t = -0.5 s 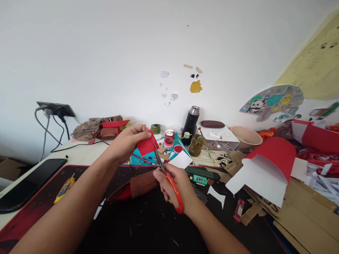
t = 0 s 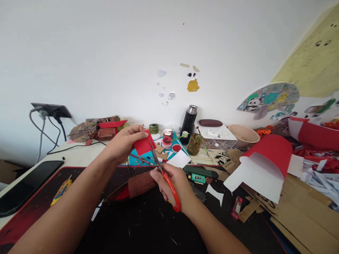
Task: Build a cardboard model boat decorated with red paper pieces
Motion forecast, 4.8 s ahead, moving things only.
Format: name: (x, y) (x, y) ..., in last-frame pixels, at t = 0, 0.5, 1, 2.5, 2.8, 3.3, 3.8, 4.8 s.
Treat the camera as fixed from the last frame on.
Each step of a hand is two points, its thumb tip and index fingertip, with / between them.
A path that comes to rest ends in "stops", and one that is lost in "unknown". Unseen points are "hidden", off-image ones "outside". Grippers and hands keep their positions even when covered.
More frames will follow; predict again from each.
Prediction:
scissors with red and yellow handles: (164, 176) (160, 179) (173, 167) (176, 165) (177, 164) (167, 174) (166, 177) (170, 175)
red corrugated paper piece: (144, 143) (130, 133) (154, 160) (159, 157) (154, 140) (140, 127) (146, 134) (152, 140)
left hand: (151, 133)/(143, 136) (138, 124)/(129, 128) (165, 151)/(158, 153) (167, 149)/(162, 148) (157, 134)/(149, 140) (137, 119)/(132, 125) (149, 126)/(142, 131) (156, 132)/(147, 138)
right hand: (148, 172)/(153, 177) (145, 178)/(149, 178) (160, 160)/(162, 163) (166, 158)/(168, 165) (168, 155)/(165, 162) (169, 169)/(149, 169) (156, 169)/(152, 173) (158, 166)/(154, 171)

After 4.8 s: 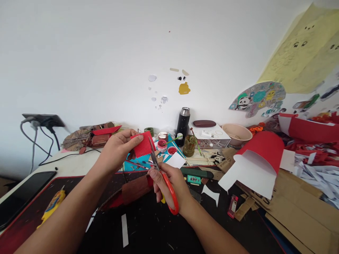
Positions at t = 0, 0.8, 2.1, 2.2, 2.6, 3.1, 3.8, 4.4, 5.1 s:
red corrugated paper piece: (143, 145) (144, 144) (143, 145) (143, 145) (143, 145) (140, 145) (145, 153) (148, 157) (148, 158)
left hand: (147, 136)/(138, 143) (146, 137)/(138, 143) (144, 137)/(137, 144) (145, 138)/(137, 144) (145, 137)/(137, 145) (144, 137)/(134, 144) (152, 144)/(142, 150) (156, 148)/(145, 154) (158, 149)/(145, 155)
right hand: (149, 170)/(148, 176) (148, 169)/(151, 179) (149, 171)/(149, 179) (149, 171)/(149, 179) (148, 171)/(152, 183) (146, 174)/(146, 179) (152, 169)/(148, 176) (152, 166)/(151, 179) (152, 167)/(147, 178)

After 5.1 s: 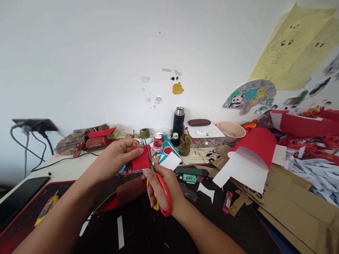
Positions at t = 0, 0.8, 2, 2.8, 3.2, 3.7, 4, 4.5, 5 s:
scissors with red and yellow handles: (155, 179) (164, 172) (173, 164) (171, 165) (167, 167) (162, 172) (157, 177) (157, 206) (148, 228)
red corrugated paper piece: (140, 159) (117, 163) (109, 192) stops
cardboard model boat: (128, 193) (128, 193) (128, 193) (128, 193) (128, 193) (128, 193) (128, 193) (132, 183) (133, 168)
narrow red paper strip: hidden hidden hidden hidden hidden (125, 218) (123, 214) (124, 182) (128, 166)
left hand: (150, 150)/(138, 156) (126, 152)/(124, 158) (146, 166)/(150, 165) (125, 173)/(124, 173) (117, 240)/(125, 249) (120, 222)/(124, 221) (120, 217)/(121, 216) (126, 184)/(128, 184) (126, 169)/(126, 170)
right hand: (145, 167)/(142, 179) (159, 157)/(152, 170) (170, 146)/(164, 158) (168, 147)/(161, 160) (162, 151)/(158, 163) (153, 157)/(152, 169) (145, 167)/(147, 178) (137, 212)/(147, 216) (147, 224)/(146, 215)

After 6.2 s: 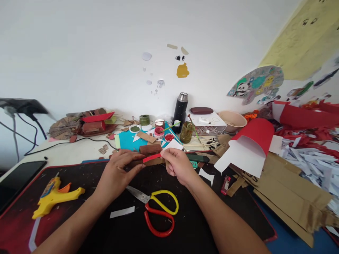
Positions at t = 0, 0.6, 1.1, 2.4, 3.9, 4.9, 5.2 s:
cardboard model boat: (150, 154) (149, 152) (149, 153) (149, 163) stops
right hand: (160, 150)/(164, 158) (157, 153)/(159, 161) (156, 159)/(155, 158) (158, 157)/(156, 158) (158, 157)/(156, 157) (157, 160)/(155, 160) (156, 160)/(155, 159)

